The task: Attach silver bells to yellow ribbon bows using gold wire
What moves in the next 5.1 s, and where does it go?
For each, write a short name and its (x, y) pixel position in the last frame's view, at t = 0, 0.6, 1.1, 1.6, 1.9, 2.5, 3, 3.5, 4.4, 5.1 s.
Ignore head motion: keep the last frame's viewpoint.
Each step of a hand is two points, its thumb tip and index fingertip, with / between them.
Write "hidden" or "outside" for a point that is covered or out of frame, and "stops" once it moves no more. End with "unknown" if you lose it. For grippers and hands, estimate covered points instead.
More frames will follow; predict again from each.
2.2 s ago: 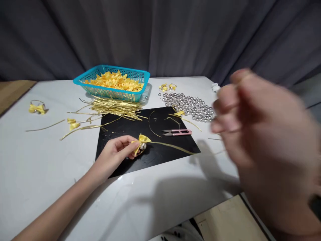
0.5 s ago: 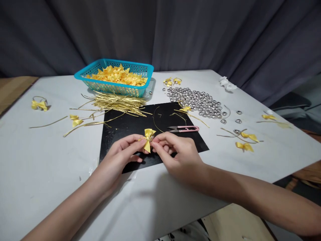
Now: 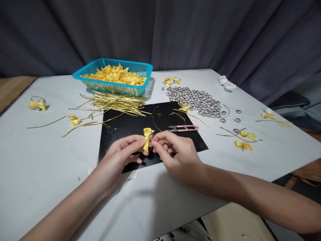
yellow ribbon bow with silver bell: (148, 138) (147, 140) (147, 141) (146, 142) (147, 143) (149, 144) (149, 144) (149, 147) (146, 142) (146, 141)
needle with gold thread: (152, 141) (151, 142) (150, 141) (149, 142) (146, 143) (144, 144) (143, 145) (144, 146) (197, 121) (182, 144)
left hand: (149, 140)/(152, 145) (150, 141)/(150, 149) (152, 144)/(151, 148) (149, 143)/(149, 150) (149, 143)/(148, 151) (148, 143)/(148, 150) (149, 144)/(145, 151) (151, 146)/(149, 151) (147, 142)/(143, 147) (144, 143)/(141, 147)
right hand: (154, 144)/(152, 146) (154, 144)/(151, 146) (153, 145)/(150, 147) (152, 145)/(150, 148) (152, 147)/(151, 149) (154, 148)/(152, 150) (153, 146)/(152, 148) (150, 144)/(149, 146) (230, 88)/(214, 89) unknown

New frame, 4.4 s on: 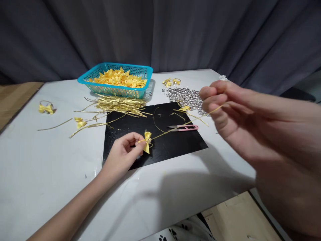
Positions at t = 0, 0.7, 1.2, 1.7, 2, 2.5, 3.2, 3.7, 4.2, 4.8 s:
yellow ribbon bow with silver bell: (147, 141) (148, 141) (149, 142) (147, 140) (148, 141) (150, 150) (153, 150) (152, 142) (153, 147) (146, 136)
needle with gold thread: (193, 120) (180, 142) (172, 156) (165, 151) (166, 152) (165, 160) (167, 158) (165, 161) (167, 160) (196, 129)
left hand: (148, 141)/(145, 146) (146, 142)/(143, 146) (149, 139)/(146, 141) (146, 139)/(146, 140) (151, 139)/(147, 142) (156, 152)/(148, 155) (155, 154)/(150, 155) (151, 149)/(148, 145) (156, 149)/(153, 154) (147, 136)/(144, 143)

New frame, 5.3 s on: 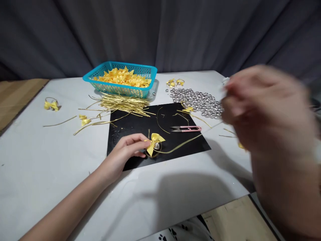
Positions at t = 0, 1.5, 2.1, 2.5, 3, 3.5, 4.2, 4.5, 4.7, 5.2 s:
yellow ribbon bow with silver bell: (154, 143) (150, 136) (149, 135) (151, 135) (150, 140) (151, 138) (149, 136) (150, 137) (152, 138) (151, 148)
needle with gold thread: hidden (160, 152) (164, 149) (160, 141) (162, 143) (185, 148) (191, 151) (195, 151) (183, 129) (148, 135)
left hand: (153, 141)/(151, 147) (150, 136)/(148, 143) (148, 134)/(146, 142) (150, 137)/(148, 142) (151, 138)/(143, 147) (150, 138)/(148, 145) (149, 139)/(148, 137) (151, 141)/(152, 142) (154, 142)/(155, 145) (158, 143)/(159, 150)

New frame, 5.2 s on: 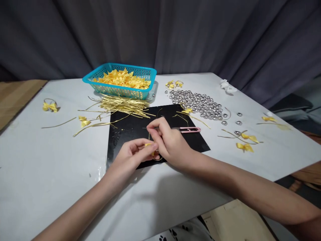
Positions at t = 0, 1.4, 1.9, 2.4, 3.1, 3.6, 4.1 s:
yellow ribbon bow with silver bell: (152, 149) (152, 139) (150, 139) (152, 141) (156, 145) (157, 143) (161, 146)
needle with gold thread: (149, 136) (192, 141) (193, 154) (178, 149) (163, 143) (159, 148) (165, 147)
left hand: (160, 144)/(160, 151) (152, 140)/(153, 149) (150, 140)/(152, 147) (151, 142)/(153, 150) (157, 147)/(158, 155) (156, 146)/(157, 153) (157, 151)/(158, 157)
right hand: (152, 129)/(150, 129) (247, 97)/(245, 103) (246, 111)/(235, 113) unknown

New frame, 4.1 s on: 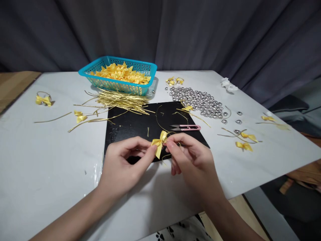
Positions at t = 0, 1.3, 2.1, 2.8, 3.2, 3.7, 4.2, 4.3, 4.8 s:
yellow ribbon bow with silver bell: (160, 143) (151, 135) (159, 141) (161, 147) (159, 145) (155, 144) stops
needle with gold thread: (165, 144) (196, 154) (161, 151) (163, 153) (163, 155) stops
left hand: (156, 148)/(157, 155) (149, 137)/(148, 143) (163, 148)/(159, 141) (161, 145)/(161, 148) (157, 145)/(155, 145) (157, 144)/(151, 147) (157, 144)/(149, 148) (158, 145)/(149, 148) (159, 144)/(148, 146)
right hand: (166, 141)/(165, 148) (233, 126)/(230, 109) (162, 144)/(161, 150) (163, 145)/(163, 153) (163, 148)/(161, 155) (163, 152)/(155, 153) (164, 149)/(160, 155) (163, 149)/(159, 155) (160, 150)/(158, 155)

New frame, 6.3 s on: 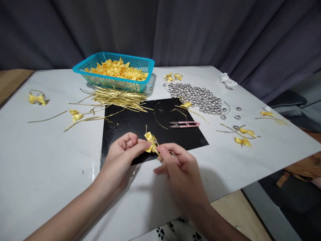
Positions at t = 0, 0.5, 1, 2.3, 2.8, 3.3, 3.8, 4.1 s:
yellow ribbon bow with silver bell: (151, 143) (147, 138) (151, 140) (156, 139) (156, 141) (159, 145) stops
needle with gold thread: (157, 151) (198, 148) (201, 143) (161, 145) (156, 151) (164, 150) stops
left hand: (152, 141)/(135, 146) (146, 136)/(123, 142) (149, 139)/(127, 143) (156, 141)/(135, 147) (155, 141)/(138, 146) (157, 146)/(135, 146) (158, 145)/(134, 146) (157, 145)/(136, 144)
right hand: (160, 145)/(156, 151) (274, 104)/(271, 108) (270, 96)/(251, 96) (164, 152)/(158, 154) (159, 152)/(155, 158) (167, 154)/(163, 157) (167, 153)/(165, 157) (168, 151)/(166, 156)

